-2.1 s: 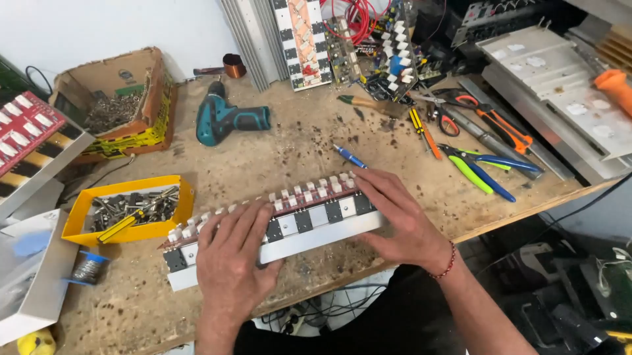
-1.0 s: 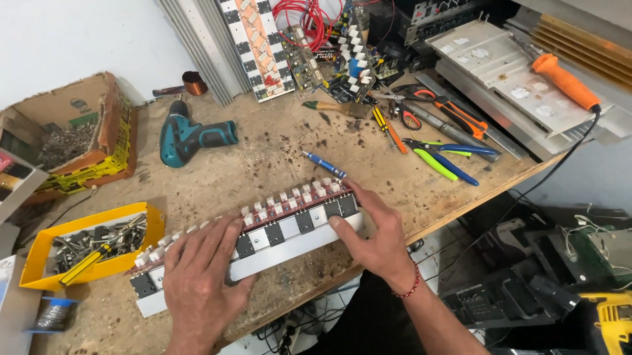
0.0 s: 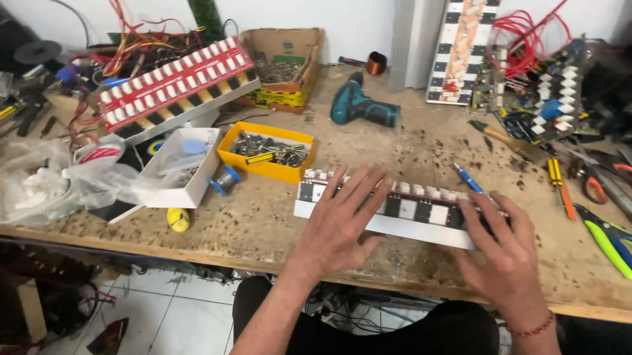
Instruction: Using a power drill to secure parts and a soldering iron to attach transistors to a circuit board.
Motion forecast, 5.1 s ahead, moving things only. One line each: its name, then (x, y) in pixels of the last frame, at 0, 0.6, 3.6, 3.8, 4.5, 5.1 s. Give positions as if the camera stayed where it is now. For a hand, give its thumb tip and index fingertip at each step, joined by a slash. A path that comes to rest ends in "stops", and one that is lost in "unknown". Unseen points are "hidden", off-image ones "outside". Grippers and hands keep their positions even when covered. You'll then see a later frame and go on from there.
red circuit board on aluminium heatsink: (400, 208) (402, 205) (399, 205) (390, 206) (377, 205) (377, 203)
orange-handled soldering iron: hidden hidden hidden (521, 232) (458, 209) (452, 207)
left hand: (380, 240)/(392, 181) (313, 218)/(290, 189) (350, 205)/(329, 170) (345, 204)/(332, 179) stops
right hand: (457, 240)/(461, 205) (444, 238)/(521, 190) unknown

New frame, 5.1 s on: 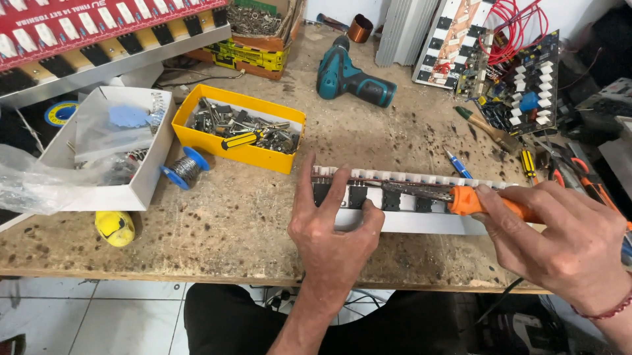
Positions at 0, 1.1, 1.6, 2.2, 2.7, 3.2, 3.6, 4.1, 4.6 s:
red circuit board on aluminium heatsink: (413, 204) (416, 204) (416, 205) (415, 204) (419, 204) (425, 204) (433, 205) (423, 215) (434, 207)
orange-handled soldering iron: (464, 200) (461, 208) (459, 207) (459, 206) (471, 210) (479, 212) (492, 215) (517, 212) (527, 182)
left hand: (361, 203)/(351, 168) (361, 205)/(350, 167) (361, 204)/(350, 166) (360, 204)/(351, 167) (362, 203)/(353, 168) (363, 204)/(356, 166) (362, 214)/(352, 162) (351, 220)/(316, 169) (369, 211)/(329, 154)
right hand: (481, 212)/(476, 190) (486, 215)/(477, 201) (488, 211)/(475, 200) (488, 214)/(474, 202) (496, 217)/(489, 204) (506, 215)/(498, 205) (517, 220)/(511, 209) (521, 219)/(538, 213) (529, 189)/(546, 187)

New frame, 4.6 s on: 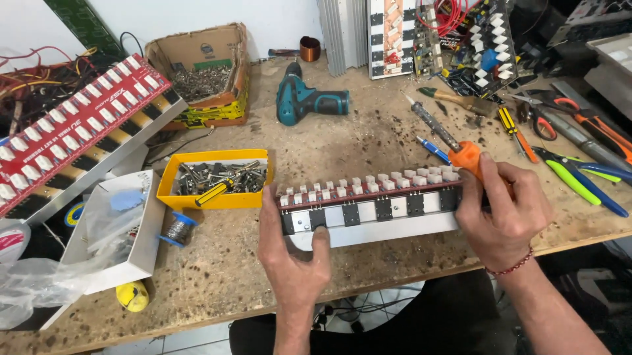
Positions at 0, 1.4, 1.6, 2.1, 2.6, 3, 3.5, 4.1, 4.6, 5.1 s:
red circuit board on aluminium heatsink: (379, 208) (375, 198) (374, 196) (374, 201) (370, 202) (371, 202) (374, 200) stops
orange-handled soldering iron: (466, 157) (454, 138) (453, 137) (438, 188) (426, 189) (426, 191) (428, 190) (432, 188) stops
left hand: (323, 228)/(266, 191) (354, 205)/(329, 184) (353, 206)/(331, 187) (352, 210)/(328, 186) (350, 209)/(326, 188) (349, 208)/(328, 187) (351, 209)/(331, 187) (350, 209)/(331, 186) (351, 208)/(331, 187) (350, 214)/(333, 186)
right hand: (472, 162)/(483, 157) (457, 146)/(470, 140) (458, 148)/(468, 140) (457, 196)/(451, 178) (445, 193)/(441, 183) (452, 191)/(442, 184) (457, 190)/(443, 184) (459, 189)/(448, 182) stops

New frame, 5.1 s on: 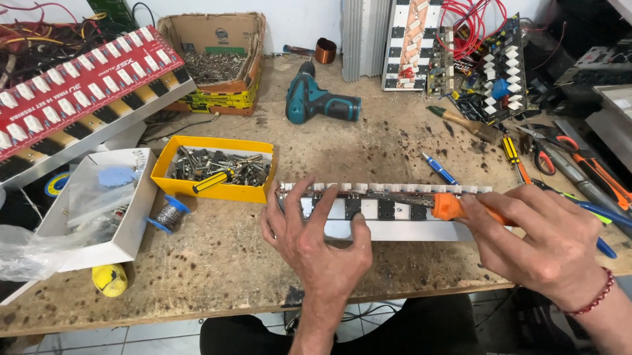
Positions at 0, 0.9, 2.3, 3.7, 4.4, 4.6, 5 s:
red circuit board on aluminium heatsink: (387, 212) (389, 219) (397, 216) (395, 221) (400, 231) (397, 239) (393, 244)
orange-handled soldering iron: (447, 206) (491, 192) (491, 186) (551, 221) (553, 239) (558, 253) (561, 265)
left hand: (356, 222)/(343, 191) (358, 249)/(343, 209) (399, 241)/(392, 202) (393, 247)/(380, 215) (402, 265)/(391, 230) (399, 282)/(385, 258) (383, 286)/(379, 276)
right hand: (477, 209)/(465, 203) (501, 200)/(510, 196) (496, 193)/(511, 190) (505, 224)/(496, 223) (505, 244)/(504, 235) (503, 262)/(502, 248) (498, 278)/(500, 260)

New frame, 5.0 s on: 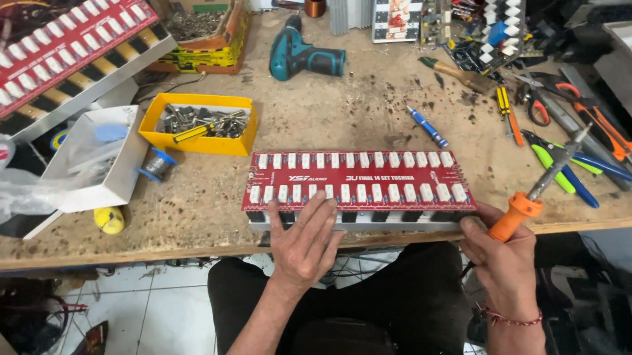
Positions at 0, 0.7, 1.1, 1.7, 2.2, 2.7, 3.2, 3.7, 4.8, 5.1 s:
red circuit board on aluminium heatsink: (359, 187) (362, 194) (353, 201) (356, 226) (344, 235) (317, 235) (310, 236) (292, 228) (326, 201) (328, 199)
orange-handled soldering iron: (524, 206) (524, 229) (519, 259) (503, 324) (524, 275) (400, 270) (379, 270) (424, 151) (465, 218) (483, 229)
left hand: (345, 224)/(337, 212) (339, 236)/(331, 221) (315, 271)/(289, 247) (354, 250)/(348, 245) (314, 252)/(320, 251) (269, 241)/(276, 251) unknown
right hand: (463, 221)/(469, 205) (462, 231)/(468, 219) (455, 257)/(462, 239) (436, 317)/(430, 302) (466, 269)/(451, 258) (361, 281)/(356, 259) (342, 286)/(343, 262) (406, 161)/(388, 158) (422, 229)/(423, 217) (420, 238)/(427, 210)

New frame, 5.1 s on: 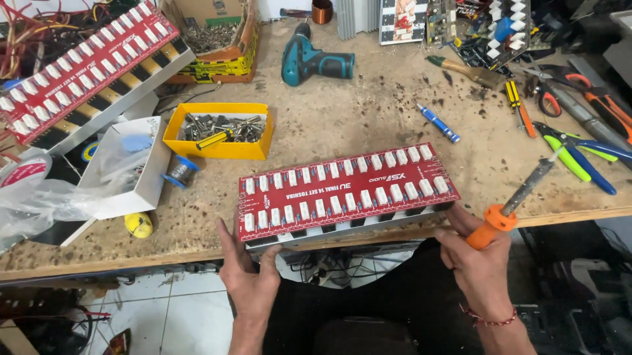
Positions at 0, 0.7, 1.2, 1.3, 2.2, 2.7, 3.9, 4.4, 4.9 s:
red circuit board on aluminium heatsink: (346, 196) (356, 177) (359, 171) (359, 172) (358, 173) (362, 185) (356, 173) (364, 177) (354, 173)
orange-handled soldering iron: (500, 219) (518, 197) (521, 195) (522, 196) (522, 192) (527, 206) (515, 181) (510, 188) (506, 190)
left hand: (275, 245)/(214, 221) (277, 210)/(222, 174) (286, 213)/(234, 160) (277, 212)/(244, 164) (277, 212)/(260, 163) (278, 229)/(265, 195) (279, 216)/(234, 148) (297, 212)/(271, 155) (324, 200)/(312, 160)
right hand: (438, 230)/(443, 203) (451, 199)/(472, 173) (453, 188)/(477, 172) (454, 190)/(480, 173) (453, 193)/(479, 173) (453, 205)/(482, 192) (452, 183)/(476, 171) (449, 186)/(464, 163) (448, 188)/(469, 168)

